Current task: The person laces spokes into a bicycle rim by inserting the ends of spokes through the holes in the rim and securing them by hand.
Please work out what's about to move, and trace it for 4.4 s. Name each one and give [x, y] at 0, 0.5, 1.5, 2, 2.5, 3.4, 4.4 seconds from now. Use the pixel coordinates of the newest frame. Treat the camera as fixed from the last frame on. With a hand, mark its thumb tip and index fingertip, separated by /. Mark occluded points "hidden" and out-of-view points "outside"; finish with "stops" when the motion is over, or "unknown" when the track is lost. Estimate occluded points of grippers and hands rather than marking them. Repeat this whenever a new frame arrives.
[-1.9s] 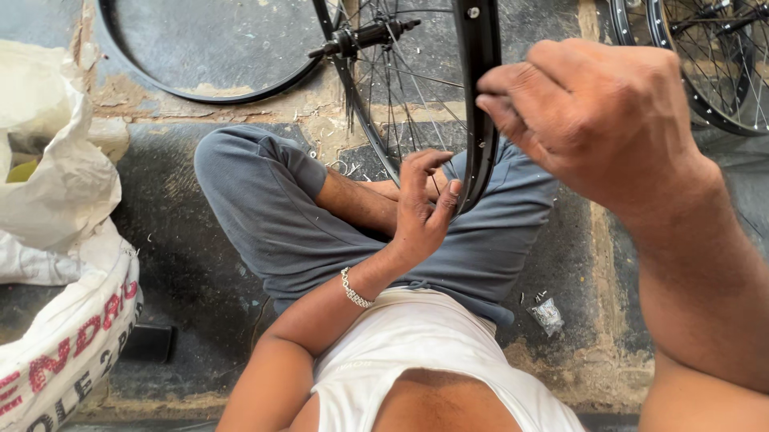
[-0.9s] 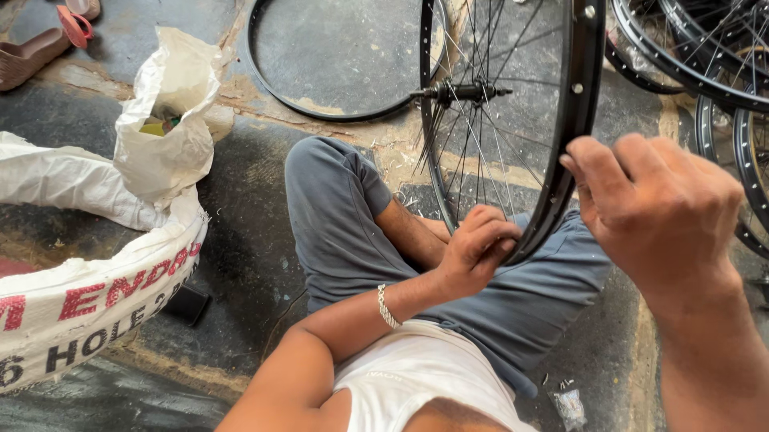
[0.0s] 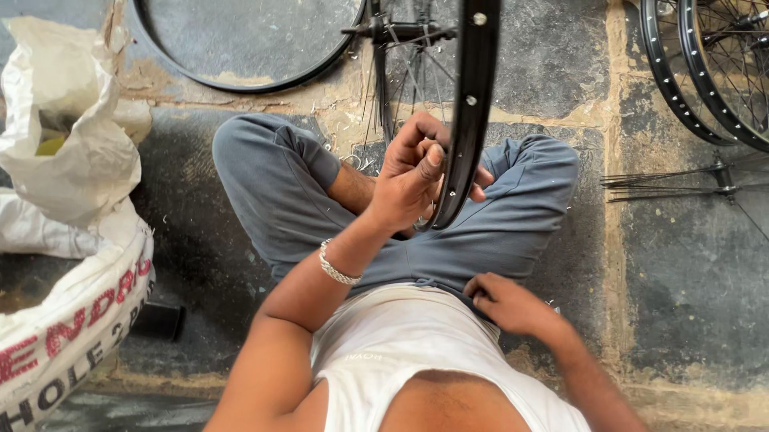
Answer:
black spoked bicycle wheel: [430, 54] [436, 63] [420, 58] [398, 48] [383, 52] [378, 51] [366, 48]
small silver spoke nipple: hidden [462, 282] [438, 163] [429, 159] hidden hidden hidden
left hand: [432, 154]/[450, 150] [428, 147]/[435, 141] [421, 137]/[431, 141] [417, 137]/[433, 132] [407, 139]/[424, 133] [415, 154]/[436, 147] [454, 112]/[467, 79]
right hand: [479, 298]/[471, 292] [468, 276]/[458, 268] [437, 168]/[450, 161] [426, 167]/[440, 162] [418, 158]/[429, 159] [416, 168]/[426, 157] [462, 111]/[467, 103]

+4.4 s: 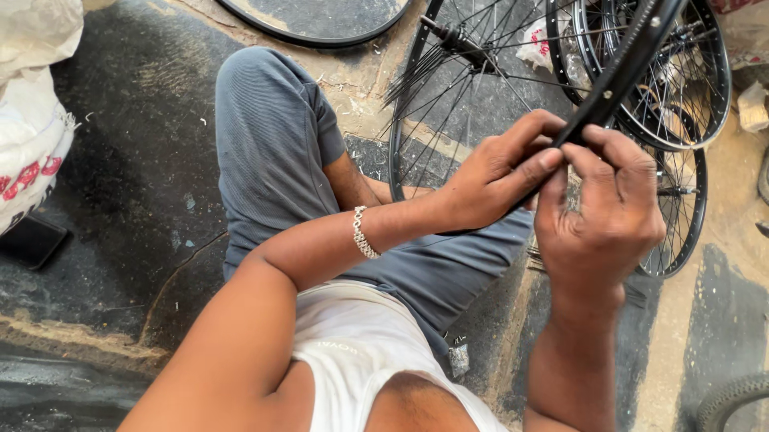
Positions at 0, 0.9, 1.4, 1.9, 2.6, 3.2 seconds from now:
left hand: [553, 156]/[563, 137] [539, 148]/[551, 147] stops
right hand: [561, 157]/[571, 154] [543, 166]/[572, 152] [540, 167]/[561, 162] [538, 165]/[563, 165] [545, 167]/[565, 171] [544, 170]/[562, 172]

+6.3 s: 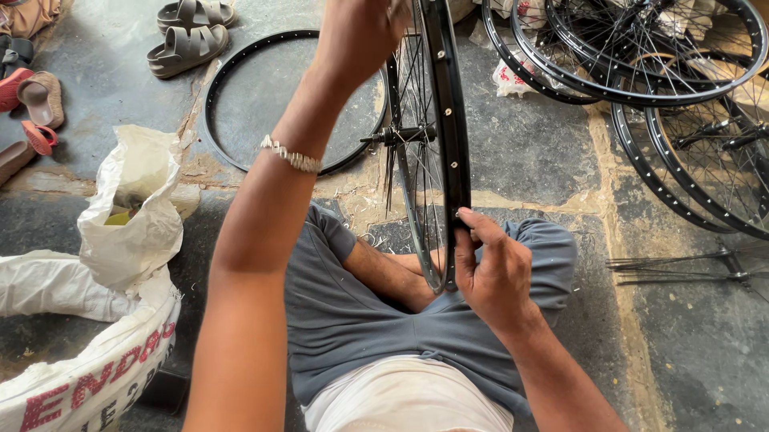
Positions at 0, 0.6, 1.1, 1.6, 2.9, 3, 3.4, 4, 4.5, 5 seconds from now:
black spoked bicycle wheel: [427, 132] [431, 134] [431, 129] [418, 140] [439, 134] [441, 135] [431, 145] [436, 143] [406, 144] [408, 154]
right hand: [460, 230]/[471, 213] [461, 223]/[471, 208] [458, 214]/[462, 212] [454, 223]/[476, 206] [440, 213]/[463, 189] [440, 211]/[459, 196] [435, 216]/[452, 200] [436, 218]/[451, 203] [422, 223]/[440, 191] [408, 281]/[447, 249]

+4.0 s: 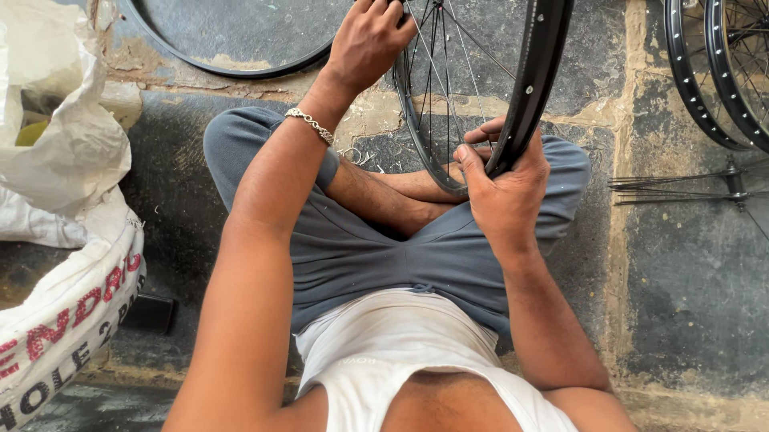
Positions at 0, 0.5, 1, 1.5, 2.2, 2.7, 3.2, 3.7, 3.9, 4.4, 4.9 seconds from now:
black spoked bicycle wheel: [475, 36] [434, 37] [441, 54] [407, 112] [456, 48] [445, 28] [421, 36] [457, 34] [454, 34] outside outside
left hand: [394, 27]/[399, 28] [424, 125]/[431, 109] [370, 135]/[397, 115] [325, 151]/[358, 147] [468, 122]/[488, 119] [486, 115]/[503, 110] [464, 91]/[487, 82] [470, 93]/[485, 89] [435, 73]/[454, 68] outside outside
right hand: [462, 145]/[486, 126] [447, 153]/[479, 112] [425, 225]/[482, 192] [537, 280]/[545, 272] [541, 297]/[553, 294] [536, 301]/[542, 296] [539, 287]/[542, 281] [574, 236]/[576, 228] [572, 225]/[568, 217] [470, 137]/[453, 147] [464, 72]/[446, 71]

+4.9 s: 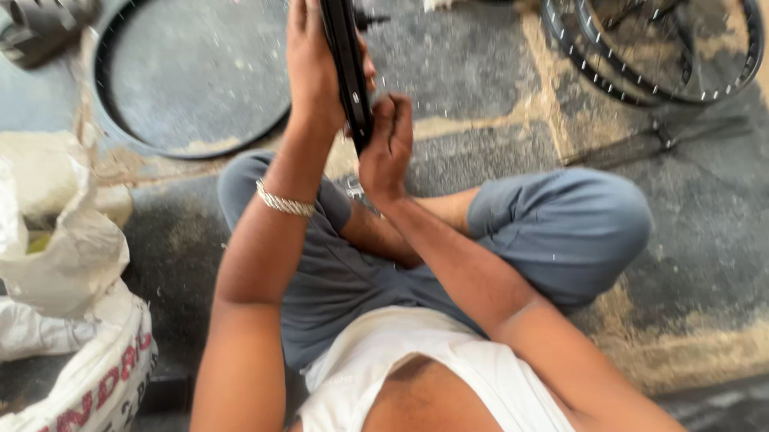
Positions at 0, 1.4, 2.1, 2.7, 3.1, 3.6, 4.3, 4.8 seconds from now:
black spoked bicycle wheel: [346, 30] [330, 118] [318, 112] [296, 116] [300, 121] [306, 120] stops
small silver spoke nipple: hidden [459, 195] [376, 194] hidden hidden hidden hidden hidden
left hand: outside/[339, 7] [360, 183]/[375, 174] [363, 183]/[379, 173] [369, 177]/[383, 170] [389, 181]/[398, 160] [402, 177]/[424, 178] [390, 175]/[413, 170] [396, 166]/[423, 171]
right hand: [385, 103]/[371, 105] [466, 200]/[458, 186] [388, 200]/[384, 185] [361, 204]/[355, 190] [385, 211]/[386, 197] [411, 203]/[412, 187] stops

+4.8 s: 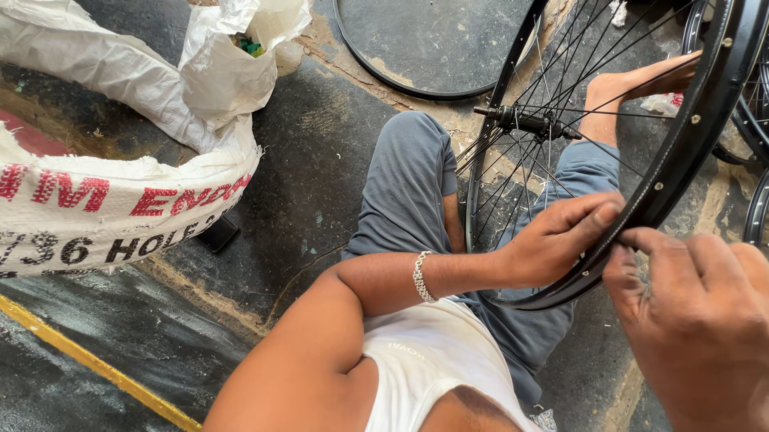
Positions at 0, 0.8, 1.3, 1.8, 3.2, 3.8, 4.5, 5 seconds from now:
black spoked bicycle wheel: [577, 130] [579, 125] [578, 139] [590, 151] [583, 172] [572, 177] [580, 170] [582, 166]
small silver spoke nipple: hidden [621, 235] [593, 236] [579, 233] hidden hidden hidden hidden
small silver spoke nipple: hidden hidden hidden hidden hidden hidden [580, 292] [565, 272]
ring-shaped metal spoke key: hidden hidden hidden [557, 326] hidden hidden hidden [616, 310]
left hand: [612, 217]/[618, 236] [611, 218]/[625, 234] [581, 218]/[602, 220] [568, 216]/[587, 220] [538, 239]/[546, 209] [542, 264]/[550, 263] [554, 249]/[564, 255] [552, 252]/[558, 258]
right hand: [624, 255]/[642, 246] [668, 280]/[677, 273] [534, 350]/[528, 343] [588, 333]/[580, 334] [587, 295]/[590, 292] [569, 291]/[578, 294] [586, 297]/[594, 296] [556, 280]/[576, 280]

